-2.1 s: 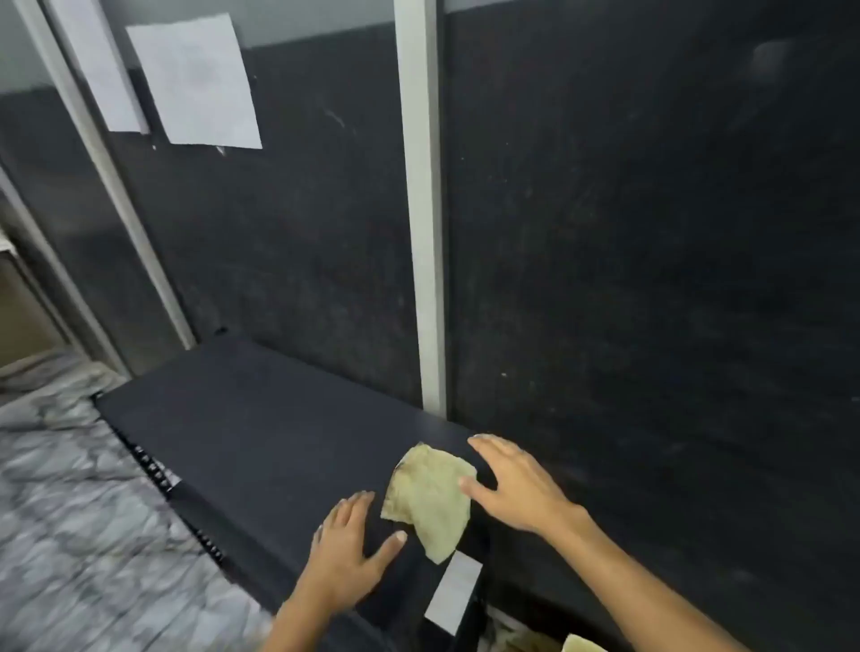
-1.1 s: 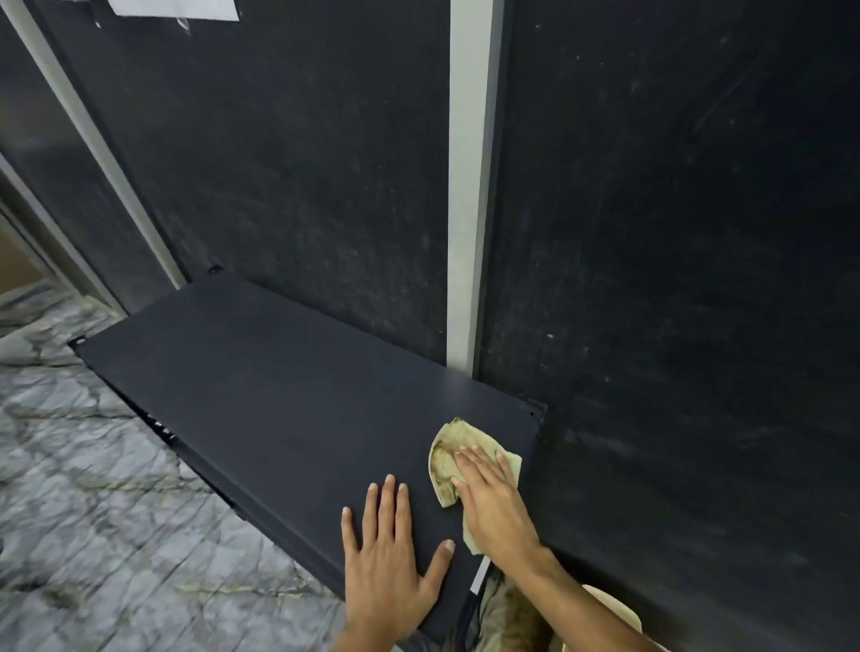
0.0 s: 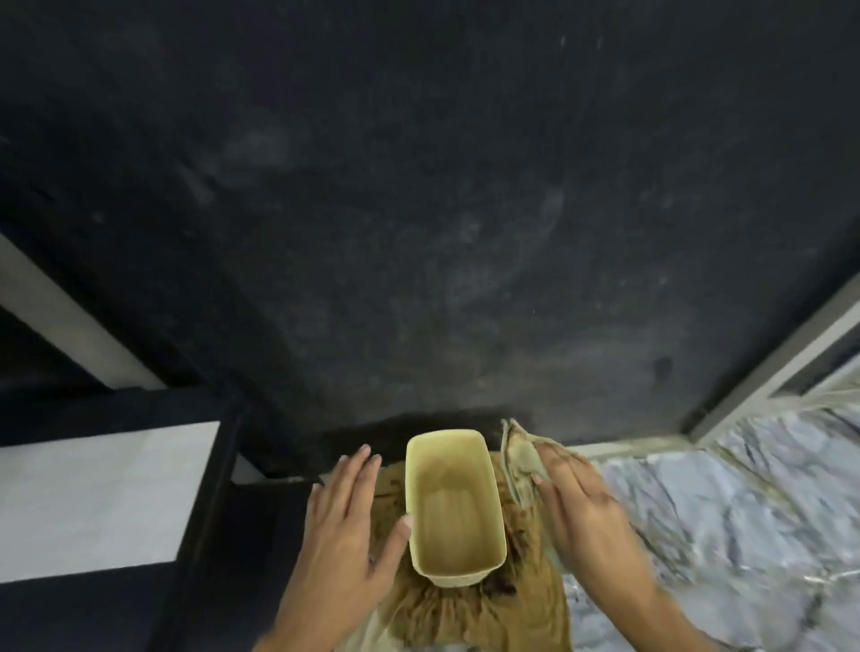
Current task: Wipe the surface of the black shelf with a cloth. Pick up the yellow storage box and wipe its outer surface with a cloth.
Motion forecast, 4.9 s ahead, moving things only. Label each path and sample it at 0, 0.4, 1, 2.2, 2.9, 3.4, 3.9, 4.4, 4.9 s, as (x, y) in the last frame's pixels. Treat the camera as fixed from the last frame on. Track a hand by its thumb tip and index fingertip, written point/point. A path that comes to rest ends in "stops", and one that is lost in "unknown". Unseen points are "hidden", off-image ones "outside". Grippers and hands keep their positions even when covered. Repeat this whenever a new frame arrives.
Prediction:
small pale yellow-green cloth: (532, 477) (546, 553) (566, 578) (503, 545) (486, 533) (450, 554) (445, 534) (454, 533) (515, 550)
yellow plastic storage box: (454, 507) (454, 507) (450, 510) (447, 552) (447, 559) (453, 554) (455, 559) (455, 557) (446, 557)
left hand: (408, 517)/(375, 447) (473, 573)/(453, 510) (515, 545)/(498, 542) (441, 583)/(445, 580) (436, 593)/(437, 569) (442, 596)/(442, 569) (444, 600)/(441, 567) (452, 609)/(445, 574) (437, 469)/(430, 479)
right hand: (542, 480)/(534, 448) (556, 558)/(554, 526) (572, 592)/(570, 563) (493, 545)/(504, 513) (473, 531)/(487, 498) (446, 566)/(445, 526) (429, 542)/(430, 504) (438, 535)/(436, 501) (515, 548)/(511, 522)

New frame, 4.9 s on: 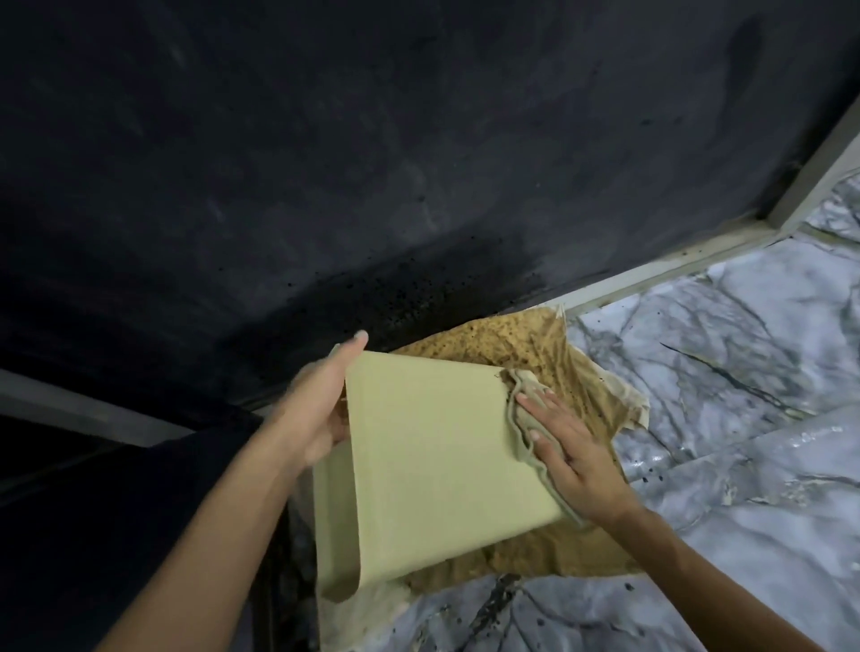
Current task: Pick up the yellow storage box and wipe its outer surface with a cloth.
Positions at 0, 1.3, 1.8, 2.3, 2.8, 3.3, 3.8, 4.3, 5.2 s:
small pale yellow-green cloth: (537, 433) (607, 481) (406, 463) (489, 427) (563, 411) (592, 398) (497, 421) (547, 399) (619, 448)
yellow plastic storage box: (437, 468) (450, 486) (479, 469) (447, 493) (446, 491) (461, 482) (461, 484) (453, 491) (468, 483)
left hand: (371, 337)/(377, 362) (416, 557)/(383, 476) (417, 539)/(377, 443) (407, 562)/(373, 475) (412, 547)/(381, 469) (420, 538)/(386, 460) (422, 537)/(386, 468) (420, 543)/(383, 461) (363, 408)/(370, 432)
right hand: (536, 430)/(523, 395) (629, 445)/(614, 398) (362, 483)/(346, 433) (443, 433)/(442, 400) (543, 381)/(545, 368) (595, 362)/(594, 372) (471, 409)/(472, 380) (530, 388)/(536, 383) (613, 431)/(603, 404)

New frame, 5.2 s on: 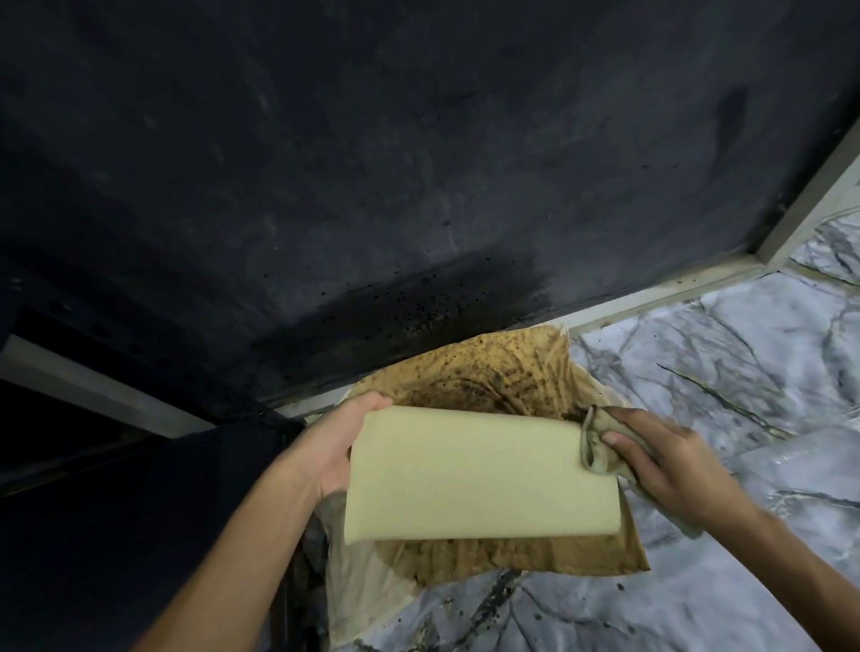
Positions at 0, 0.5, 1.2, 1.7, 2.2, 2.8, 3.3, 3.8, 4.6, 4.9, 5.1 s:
small pale yellow-green cloth: (615, 450) (557, 430) (470, 479) (473, 467) (522, 409) (479, 478) (521, 455) (564, 434) (419, 453) (488, 405) (526, 396)
left hand: (390, 406)/(395, 427) (424, 488)/(422, 445) (437, 564)/(411, 458) (444, 565)/(409, 466) (433, 566)/(409, 463) (444, 575)/(417, 468) (435, 580)/(415, 477) (435, 577)/(419, 476) (431, 570)/(395, 465) (434, 586)/(409, 479) (434, 585)/(414, 485)
right hand: (611, 434)/(602, 412) (561, 401)/(540, 373) (442, 485)/(436, 441) (437, 480)/(445, 418) (511, 400)/(520, 370) (451, 503)/(448, 436) (490, 459)/(497, 409) (560, 411)/(563, 396) (383, 478)/(381, 431) (452, 398)/(462, 400) (509, 392)/(515, 386)

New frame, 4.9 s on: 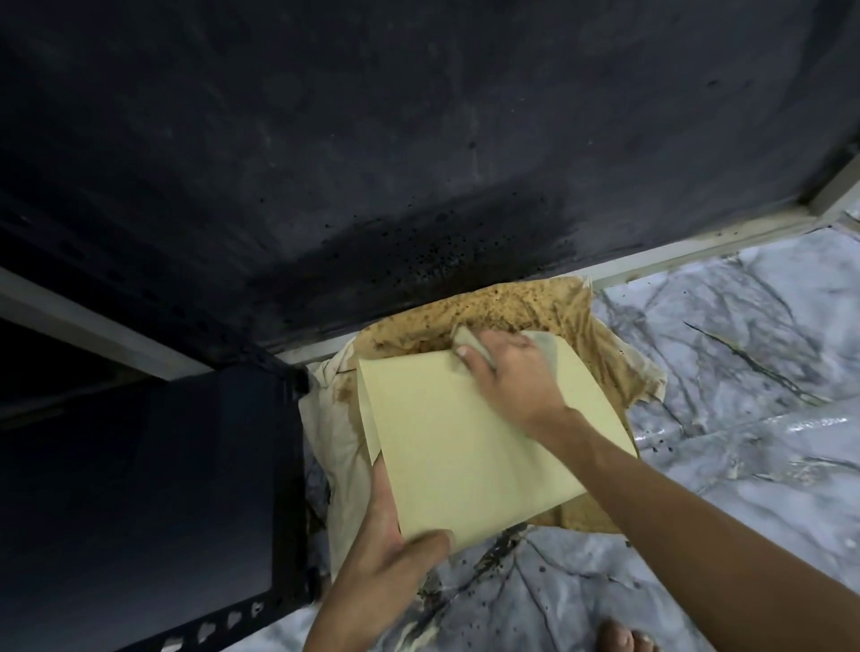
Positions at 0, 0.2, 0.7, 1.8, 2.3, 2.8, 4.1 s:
small pale yellow-green cloth: (505, 356) (546, 349) (619, 417) (488, 381) (533, 362) (415, 384) (592, 363)
yellow plastic storage box: (486, 441) (485, 441) (486, 437) (483, 415) (471, 423) (489, 412) (476, 420)
left hand: (444, 540)/(419, 430) (443, 538)/(424, 437) (399, 333)/(433, 384) (430, 456)/(419, 421) (417, 463)/(389, 394) (437, 452)/(392, 363) (421, 470)/(391, 397)
right hand: (467, 348)/(476, 350) (529, 343)/(534, 338) (619, 399)/(615, 374) (472, 366)/(437, 379) (492, 374)/(493, 323) (377, 407)/(361, 350) (572, 342)/(569, 320)

